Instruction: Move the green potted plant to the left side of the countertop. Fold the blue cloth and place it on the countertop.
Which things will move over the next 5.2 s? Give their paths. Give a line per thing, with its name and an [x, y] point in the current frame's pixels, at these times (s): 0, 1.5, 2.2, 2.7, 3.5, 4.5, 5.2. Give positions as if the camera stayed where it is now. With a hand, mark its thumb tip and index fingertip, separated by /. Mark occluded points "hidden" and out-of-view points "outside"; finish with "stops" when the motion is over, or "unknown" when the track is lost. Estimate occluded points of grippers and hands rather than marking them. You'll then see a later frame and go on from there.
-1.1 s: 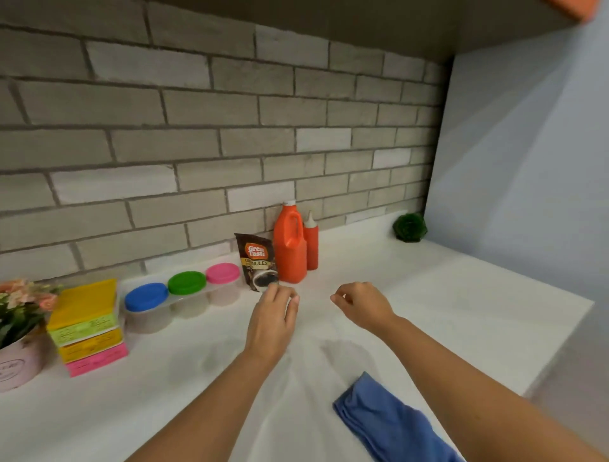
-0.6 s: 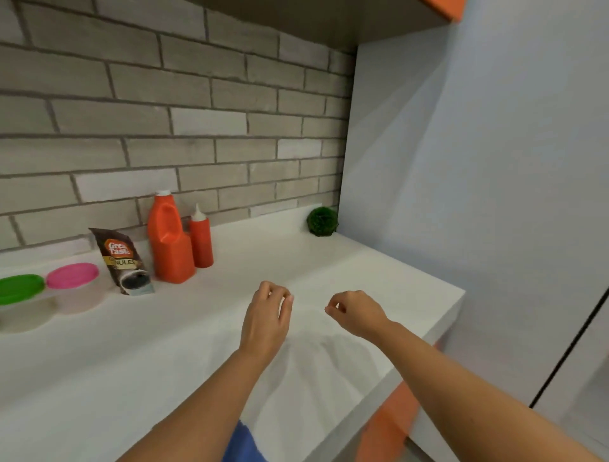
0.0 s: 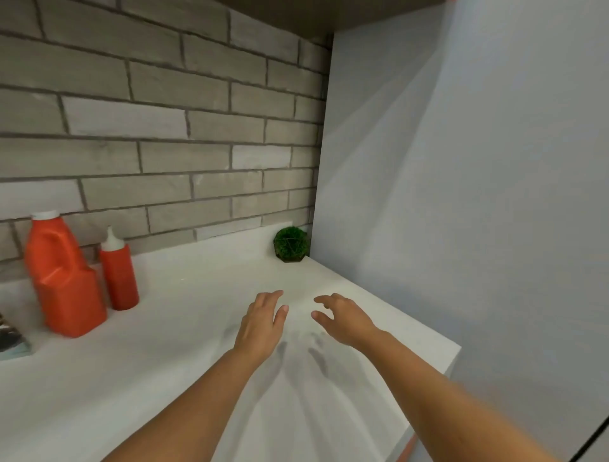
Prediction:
green potted plant: [291, 244] [291, 245] [275, 244] [219, 262] [176, 283] stops
left hand: [284, 302]/[281, 287] [284, 236]/[274, 237] [270, 235]/[264, 232] [215, 252]/[208, 245] [164, 274]/[153, 269] [170, 270]/[159, 265] [96, 397]/[75, 383]
right hand: [312, 308]/[314, 294] [293, 240]/[305, 230] [280, 238]/[287, 226] [226, 254]/[234, 236] [181, 275]/[193, 251] [193, 262]/[195, 247] [165, 342]/[160, 316]

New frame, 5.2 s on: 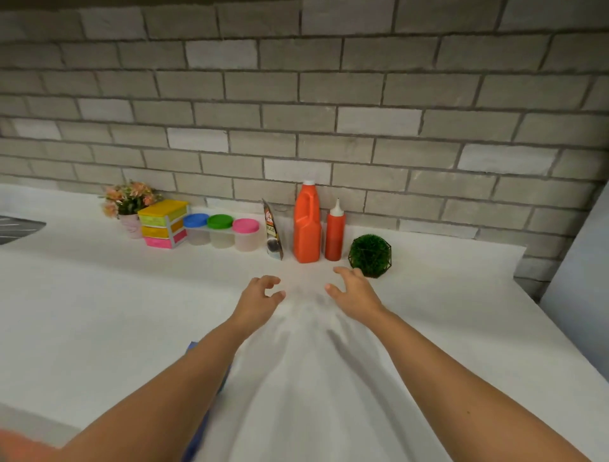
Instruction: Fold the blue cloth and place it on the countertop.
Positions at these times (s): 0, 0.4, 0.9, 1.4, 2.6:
blue cloth: [203, 410] [203, 410] [197, 407] [182, 385] outside
left hand: [283, 289]/[280, 277] [205, 350]/[219, 333] [211, 371]/[227, 348] [159, 344]/[174, 329] outside
right hand: [326, 282]/[334, 266] [241, 350]/[244, 341] [138, 427]/[193, 378] [154, 374]/[162, 363] outside

